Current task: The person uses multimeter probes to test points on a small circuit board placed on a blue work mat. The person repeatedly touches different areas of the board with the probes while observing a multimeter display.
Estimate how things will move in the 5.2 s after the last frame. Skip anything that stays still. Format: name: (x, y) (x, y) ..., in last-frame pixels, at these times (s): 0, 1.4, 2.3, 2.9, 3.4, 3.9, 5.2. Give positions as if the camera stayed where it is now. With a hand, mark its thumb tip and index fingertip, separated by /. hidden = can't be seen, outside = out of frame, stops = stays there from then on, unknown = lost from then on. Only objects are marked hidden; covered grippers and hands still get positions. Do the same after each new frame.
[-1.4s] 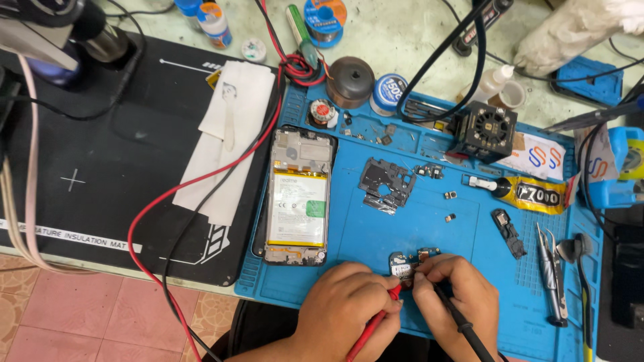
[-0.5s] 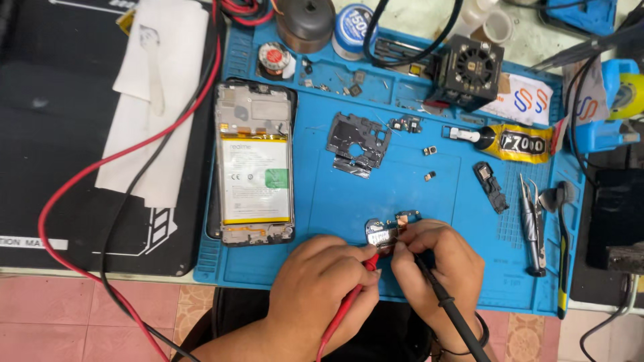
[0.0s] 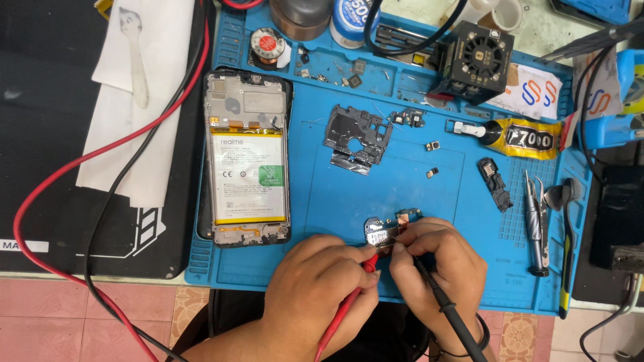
red multimeter probe: (347, 302) (348, 302) (353, 269) (342, 291) (345, 301) (345, 301) (346, 236)
black multimeter probe: (445, 303) (442, 304) (417, 253) (438, 281) (446, 299) (444, 298) (391, 237)
left hand: (375, 286)/(364, 280) (373, 287)/(365, 279) (366, 266)/(359, 261) (368, 273)/(358, 270) (373, 284)/(363, 279) (374, 284)/(364, 279) (352, 247)/(335, 244)
right hand: (398, 245)/(414, 249) (396, 248)/(410, 251) (390, 230)/(401, 232) (399, 236)/(413, 240) (401, 245)/(416, 250) (398, 244)/(414, 249) (369, 215)/(383, 222)

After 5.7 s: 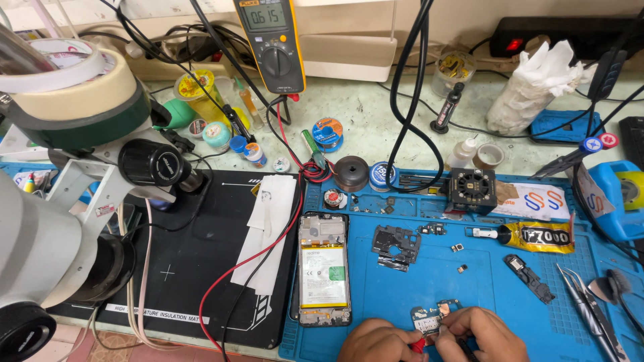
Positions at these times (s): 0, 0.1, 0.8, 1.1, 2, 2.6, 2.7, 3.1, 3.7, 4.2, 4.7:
red multimeter probe: (418, 347) (417, 348) outside outside outside outside outside outside outside outside outside
black multimeter probe: (467, 351) (468, 353) outside outside outside outside outside outside outside outside outside
left hand: (425, 360)/(407, 357) (425, 361)/(407, 357) outside outside outside outside outside outside outside outside outside
right hand: (439, 328)/(454, 335) (439, 329)/(455, 337) (452, 348)/(466, 351) (455, 347)/(471, 352) (456, 358)/(471, 358) (452, 358)/(467, 359) (451, 358)/(467, 360) (441, 346)/(456, 350) (434, 345)/(448, 348) (438, 346)/(452, 348) (438, 348)/(456, 350)

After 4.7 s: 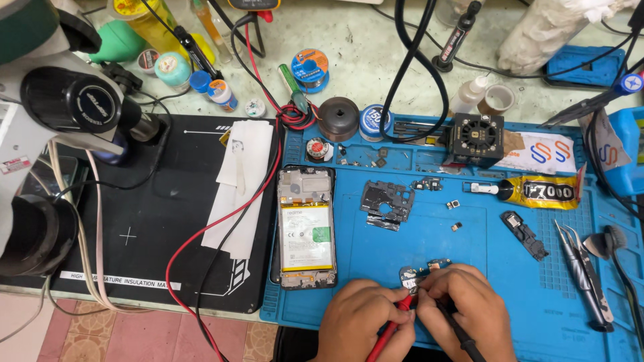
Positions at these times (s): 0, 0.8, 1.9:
red multimeter probe: (387, 334) (383, 346) (374, 343)
black multimeter probe: (461, 335) (510, 361) outside
right hand: (420, 296)/(438, 298) (457, 301)/(475, 304) (469, 326)/(482, 323)

